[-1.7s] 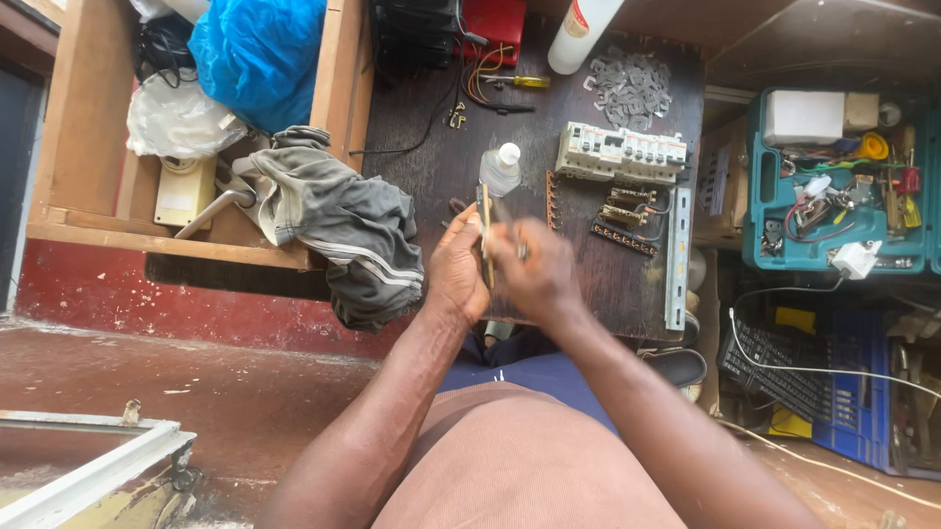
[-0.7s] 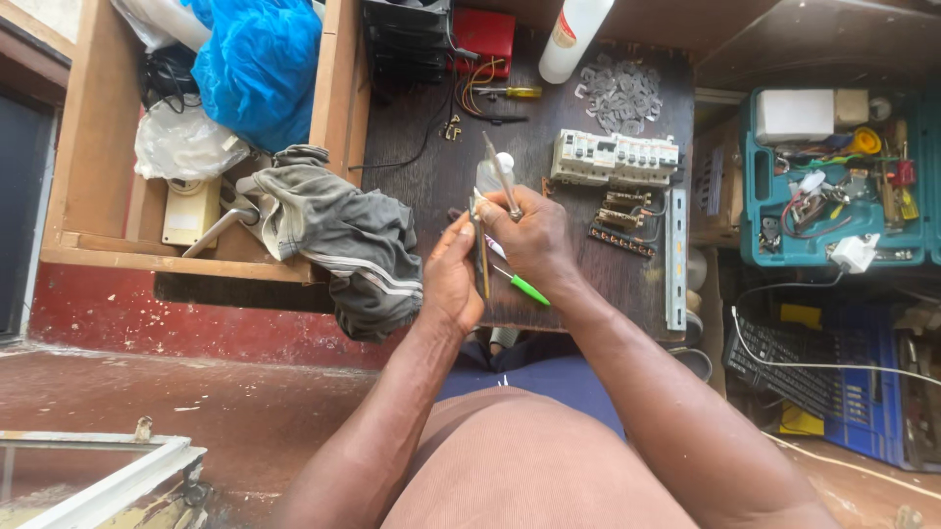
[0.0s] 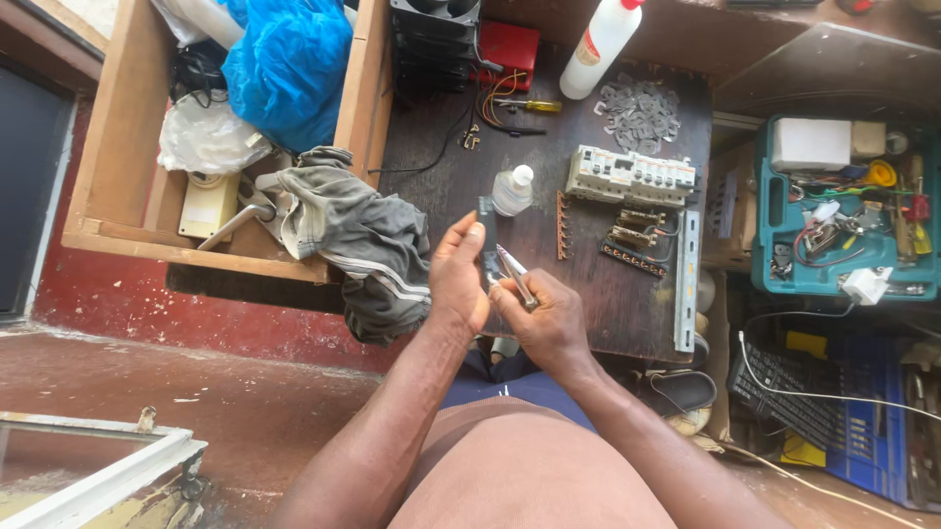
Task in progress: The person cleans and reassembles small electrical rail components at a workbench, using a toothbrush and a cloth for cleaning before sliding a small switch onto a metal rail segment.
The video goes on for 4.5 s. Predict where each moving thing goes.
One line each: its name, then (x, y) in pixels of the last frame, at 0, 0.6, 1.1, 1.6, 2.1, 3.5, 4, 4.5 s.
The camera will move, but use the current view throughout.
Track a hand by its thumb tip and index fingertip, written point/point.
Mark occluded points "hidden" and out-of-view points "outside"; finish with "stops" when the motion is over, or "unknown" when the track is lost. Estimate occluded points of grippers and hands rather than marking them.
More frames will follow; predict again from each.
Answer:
dark grey plastic busbar cover: (488, 244) (487, 247) (484, 270) (468, 260) (485, 288) (494, 285) (501, 286) (493, 298)
clear-handled tester screwdriver: (513, 275) (583, 257) (521, 227) (496, 281) (595, 206) (547, 288) (513, 270) (587, 218)
small white cleaning wad: (510, 257) (525, 285) (483, 239) (471, 293) (535, 227) (505, 272) (519, 259) (533, 246)
left hand: (476, 229)/(479, 215) (471, 229)/(484, 211) (469, 249)/(480, 228) (452, 241)/(461, 222) (471, 255)/(502, 248) (476, 250)/(516, 245) (488, 259)/(517, 245) (488, 263)/(519, 258)
right hand: (495, 292)/(504, 289) (531, 293)/(527, 289) (494, 251)/(493, 247) (482, 290)/(484, 285) (545, 229)/(540, 225) (512, 279)/(509, 273) (510, 279)/(514, 271) (542, 247)/(536, 243)

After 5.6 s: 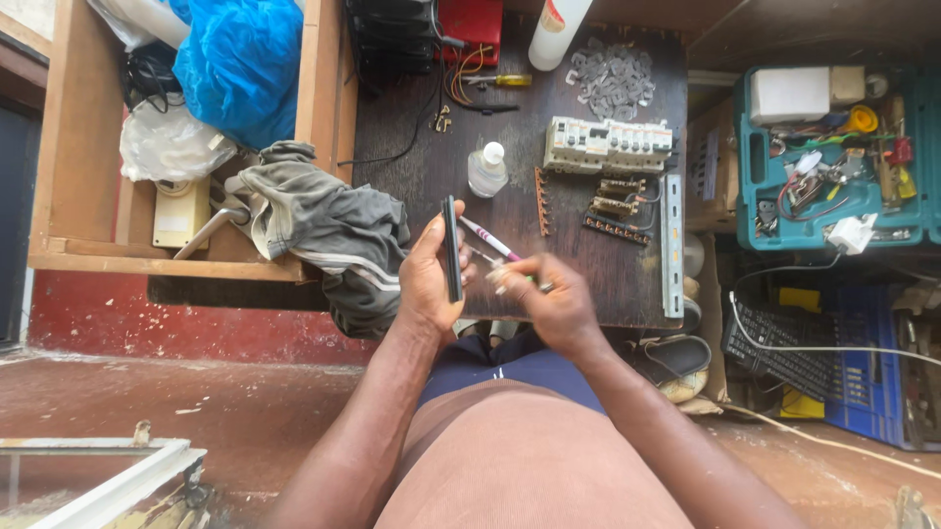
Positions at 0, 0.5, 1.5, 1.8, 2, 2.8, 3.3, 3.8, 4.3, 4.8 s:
dark grey plastic busbar cover: (451, 248) (452, 261) (473, 274) (472, 270) (476, 276) (455, 273) (474, 256) (477, 246) (439, 253) (444, 252)
copper comb busbar: (541, 201) (541, 201) (541, 201) (541, 201) (541, 201) (543, 199) (524, 213) (510, 235) (465, 248) (472, 250)
clear-handled tester screwdriver: (529, 278) (573, 227) (487, 232) (497, 230) (532, 239) (564, 199) (600, 243) (560, 269) (583, 243) (568, 242)
small white cleaning wad: (498, 276) (552, 247) (469, 251) (471, 246) (495, 223) (545, 250) stops
left hand: (436, 222)/(459, 208) (434, 232)/(447, 225) (454, 245)/(461, 236) (461, 251)/(472, 236) (471, 261)/(484, 247) (449, 254)/(469, 250) (490, 239)/(494, 232) (497, 240)/(496, 230) (453, 242)/(456, 230) (456, 240)/(465, 230)
right hand: (505, 282)/(502, 278) (552, 248)/(560, 247) (473, 249)/(475, 245) (477, 245)/(478, 244) (508, 225)/(508, 226) (558, 218)/(562, 219) (580, 251)/(549, 225) (537, 276)/(507, 239) (574, 253)/(585, 239) (542, 252)/(545, 237)

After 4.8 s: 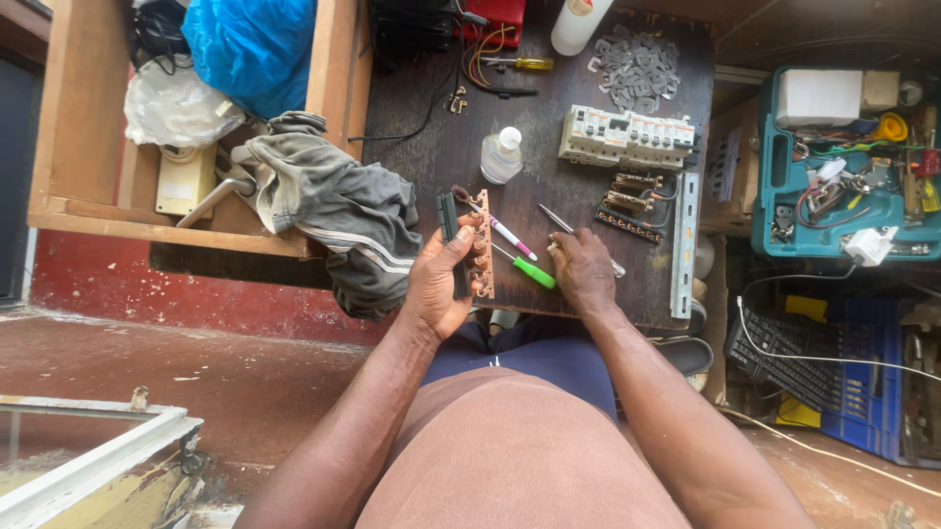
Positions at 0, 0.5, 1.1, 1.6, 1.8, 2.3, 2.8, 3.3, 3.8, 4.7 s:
dark grey plastic busbar cover: (453, 242) (466, 239) (467, 240) (467, 246) (467, 245) (476, 236) (499, 244) (493, 236) (483, 225) (465, 203)
copper comb busbar: (484, 244) (496, 244) (495, 255) (496, 260) (497, 258) (507, 247) (531, 262) (522, 256) (515, 241) (498, 214)
clear-handled tester screwdriver: (579, 241) (612, 253) stops
small white cleaning wad: (553, 247) (500, 256) (500, 230) (497, 251) (498, 257) (524, 226) (548, 197) (532, 212) (515, 228) (501, 268)
left hand: (465, 231)/(476, 221) (475, 231)/(484, 219) (479, 236)/(487, 224) (477, 236)/(489, 225) (477, 236)/(490, 225) (486, 227)/(495, 218) (512, 242)/(519, 232) (505, 233)/(511, 223) (496, 220)/(503, 212) (480, 199)/(487, 189)
right hand: (552, 249)/(556, 234) (503, 260)/(499, 245) (509, 237)/(513, 234) (500, 272)/(500, 258) (499, 277)/(499, 262) (511, 239)/(512, 232) (548, 194)/(548, 193) (537, 209)/(538, 207) (518, 224)/(520, 219) (505, 267)/(502, 262)

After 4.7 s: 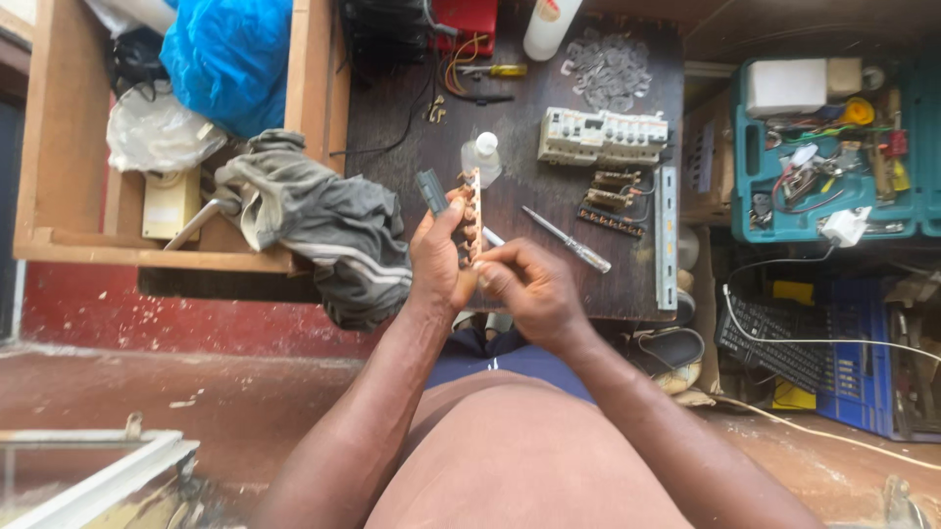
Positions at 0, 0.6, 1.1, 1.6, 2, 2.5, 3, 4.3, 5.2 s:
dark grey plastic busbar cover: (443, 210) (445, 211) (446, 216) (438, 236) (436, 237) (437, 249) (438, 227) (422, 220) (454, 230)
copper comb busbar: (472, 217) (478, 225) (482, 229) (473, 248) (470, 249) (479, 256) (480, 283) (470, 295) (466, 267)
small white cleaning wad: (479, 270) (482, 265) (509, 241) (527, 225) (507, 223) stops
left hand: (456, 205)/(463, 195) (464, 207)/(469, 196) (468, 211)/(473, 199) (462, 233)/(464, 226) (458, 236)/(458, 229) (417, 225)/(453, 224) (420, 207)/(448, 190) (403, 205)/(430, 193) (438, 213)/(469, 202)
right hand: (485, 270)/(481, 265) (492, 269)/(489, 266) (488, 267)/(490, 262) (527, 222)/(530, 219) (484, 266)/(493, 256) (484, 285)/(481, 259) (505, 313)/(494, 291) (495, 320)/(483, 306) (482, 291)/(478, 275)

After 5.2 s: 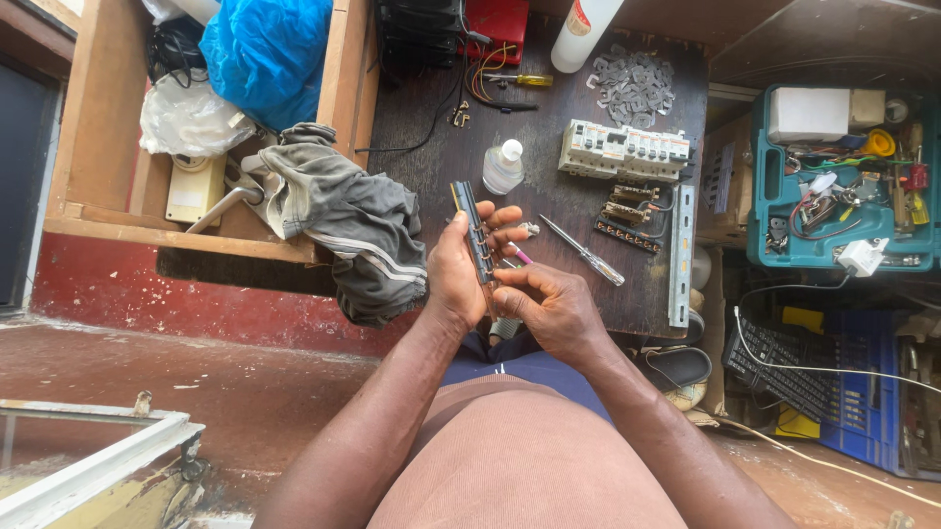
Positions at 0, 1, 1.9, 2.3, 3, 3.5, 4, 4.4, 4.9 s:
dark grey plastic busbar cover: (473, 232) (500, 268) (508, 286) (507, 289) (503, 286) (504, 277) (496, 268) (492, 249) (480, 240)
copper comb busbar: (484, 270) (504, 234) (529, 235) (513, 282) (508, 279) (580, 215) (542, 238) (522, 275) (513, 327)
left hand: (458, 214)/(490, 205) (490, 243)/(526, 244) (509, 256)/(536, 265) (508, 257)/(538, 265) (500, 253)/(528, 262) (498, 252)/(524, 256) (489, 246)/(509, 238) (476, 233)/(485, 228) (464, 222)/(472, 216)
right hand: (498, 295)/(495, 279) (509, 268)/(505, 257) (536, 267)/(529, 261) (508, 312)/(513, 303) (498, 317)/(503, 298) (576, 226)/(576, 224) (543, 276)/(548, 256) (529, 305)/(529, 285) (533, 351)/(528, 330)

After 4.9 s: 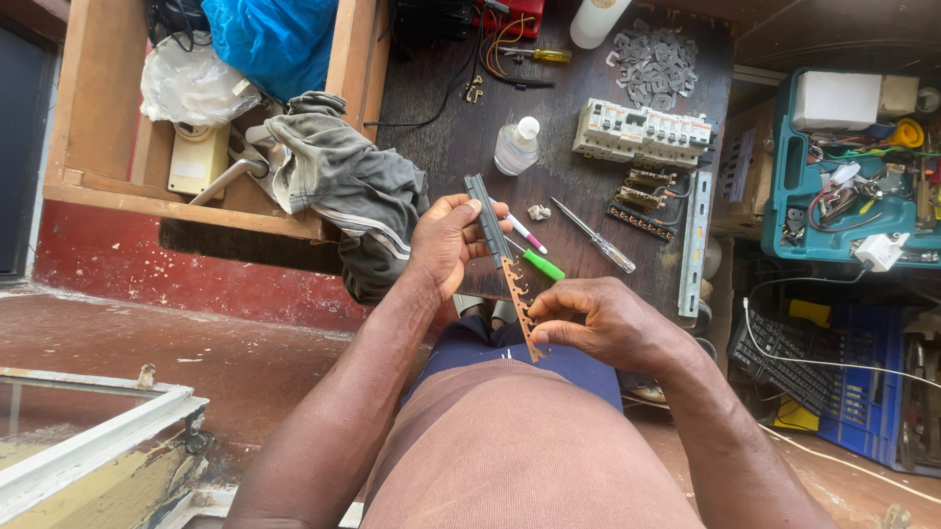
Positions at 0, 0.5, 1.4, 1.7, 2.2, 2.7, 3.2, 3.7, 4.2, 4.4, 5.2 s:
dark grey plastic busbar cover: (488, 220) (486, 222) (502, 236) (525, 266) (549, 270) (621, 252) stops
copper comb busbar: (520, 310) (522, 311) (513, 268) (521, 244) (546, 251) (612, 239) (620, 241) stops
green-handled screwdriver: (523, 253) (523, 253) (523, 253) (523, 253) (523, 253) (523, 253) (523, 253) (541, 259) (574, 222) (577, 169) (592, 137)
small clear bottle with white cap: (518, 145) (518, 145) (518, 145) (518, 145) (518, 145) (518, 145) (518, 145) (518, 145) (518, 145) (518, 136) (589, 15)
left hand: (471, 203)/(479, 198) (469, 203)/(476, 200) (491, 217)/(495, 213) (515, 244)/(519, 242) (526, 260)/(532, 252) (521, 259)/(529, 247) (474, 249)/(481, 228) (485, 252)/(490, 232) (510, 185)/(468, 111) (530, 167)/(497, 92) (596, 57)/outside
right hand: (537, 337)/(533, 316) (536, 337)/(535, 320) (522, 294)/(521, 273) (526, 267)/(537, 251) (557, 271)/(557, 252) (630, 262)/(632, 245) (638, 260)/(641, 246) (542, 280)/(545, 264) (573, 257)/(579, 245) (565, 210)/(574, 201) (566, 191)/(578, 182)

